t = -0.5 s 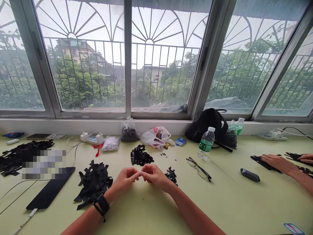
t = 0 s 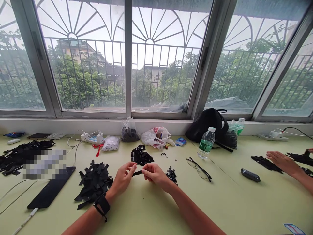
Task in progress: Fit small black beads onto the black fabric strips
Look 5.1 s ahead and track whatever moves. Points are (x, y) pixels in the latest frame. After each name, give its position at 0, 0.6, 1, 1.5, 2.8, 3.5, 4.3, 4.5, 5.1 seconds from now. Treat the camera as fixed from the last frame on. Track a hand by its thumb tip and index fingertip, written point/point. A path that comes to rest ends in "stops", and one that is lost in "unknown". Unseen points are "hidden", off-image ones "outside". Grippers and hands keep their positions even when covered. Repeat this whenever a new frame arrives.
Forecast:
left hand: (137, 167)/(139, 168) (141, 171)/(140, 179) (142, 173)/(142, 180) (140, 170)/(140, 174) (139, 175)/(139, 166) (140, 178)/(138, 164) (138, 172)/(138, 168) (137, 170)/(137, 167) (138, 179)/(139, 172)
right hand: (142, 171)/(143, 174) (143, 171)/(144, 174) (142, 173)/(143, 177) (158, 158)/(161, 162) (171, 169)/(170, 169) (172, 168)/(171, 168) (151, 176)/(150, 177) (146, 181)/(144, 182) (145, 175)/(144, 176)

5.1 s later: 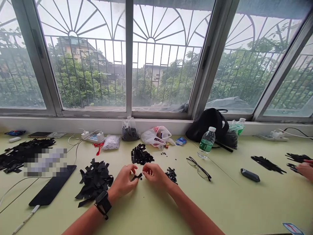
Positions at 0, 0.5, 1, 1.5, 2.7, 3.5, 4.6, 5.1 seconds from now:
black fabric strip: (137, 176) (139, 168) (141, 173) (141, 179) (142, 175) (135, 174) (137, 177) (140, 180)
left hand: (138, 177)/(139, 171) (138, 171)/(139, 168) (142, 173)/(142, 172) (140, 177)/(140, 175) (142, 176)/(142, 180) (140, 169)/(140, 166) (141, 172)/(141, 167) (144, 175)/(144, 171)
right hand: (145, 174)/(144, 175) (142, 172)/(141, 169) (141, 171)/(144, 175) (144, 176)/(147, 178) (142, 173)/(143, 175) (166, 173)/(166, 172) (161, 173)/(160, 173) (141, 173)/(143, 174)

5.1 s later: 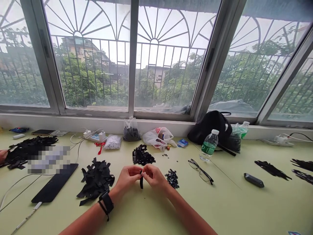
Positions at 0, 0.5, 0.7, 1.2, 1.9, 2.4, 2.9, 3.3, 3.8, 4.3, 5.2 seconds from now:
left hand: (145, 176)/(145, 172) (145, 176)/(146, 171) (145, 176)/(146, 172) (146, 177)/(143, 178) (147, 180)/(146, 172) (143, 173)/(144, 172) (143, 173)/(141, 171) (139, 169)/(140, 169) (113, 169)/(120, 163) (108, 168)/(114, 163) (124, 164)/(132, 159)
right hand: (142, 174)/(144, 175) (144, 173)/(145, 173) (145, 174)/(145, 173) (145, 177)/(144, 173) (146, 175)/(145, 167) (146, 171)/(145, 169) (146, 178)/(145, 178) (150, 166)/(149, 164) (149, 167)/(149, 169) stops

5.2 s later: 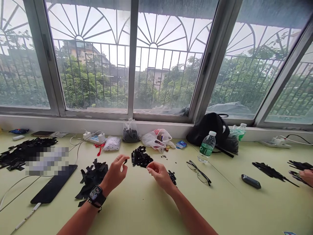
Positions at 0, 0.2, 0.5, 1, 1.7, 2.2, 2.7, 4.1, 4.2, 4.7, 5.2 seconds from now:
black fabric strip: (125, 162) (131, 166) (135, 166) (136, 174) (138, 174) (138, 177) (139, 179) stops
left hand: (123, 165)/(131, 160) (128, 168)/(136, 166) (136, 167)/(137, 166) (138, 170)/(139, 168) (140, 174)/(141, 165) (140, 173)/(141, 169) (142, 176)/(142, 172) (143, 176)/(145, 178) (142, 177)/(145, 178) (142, 178)/(146, 180) (144, 178)/(147, 178)
right hand: (148, 168)/(147, 170) (156, 165)/(155, 166) (167, 168)/(165, 169) (169, 177)/(168, 177) (167, 175)/(169, 176) (166, 171)/(167, 171) (150, 171)/(151, 171) (145, 177)/(144, 172) stops

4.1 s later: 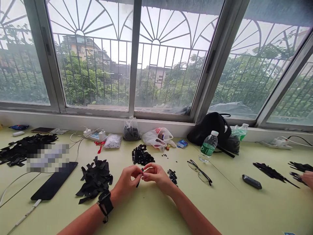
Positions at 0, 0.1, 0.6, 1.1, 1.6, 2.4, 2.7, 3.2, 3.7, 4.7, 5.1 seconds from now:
black fabric strip: (139, 179) (139, 179) (140, 179) (140, 179) (140, 179) (143, 175) (144, 173) (141, 179) stops

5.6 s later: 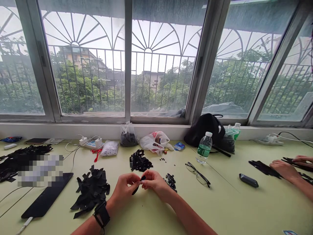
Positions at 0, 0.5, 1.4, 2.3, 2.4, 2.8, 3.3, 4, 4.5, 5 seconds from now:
black fabric strip: (138, 185) (139, 185) (139, 186) (138, 184) (139, 184) (142, 177) stops

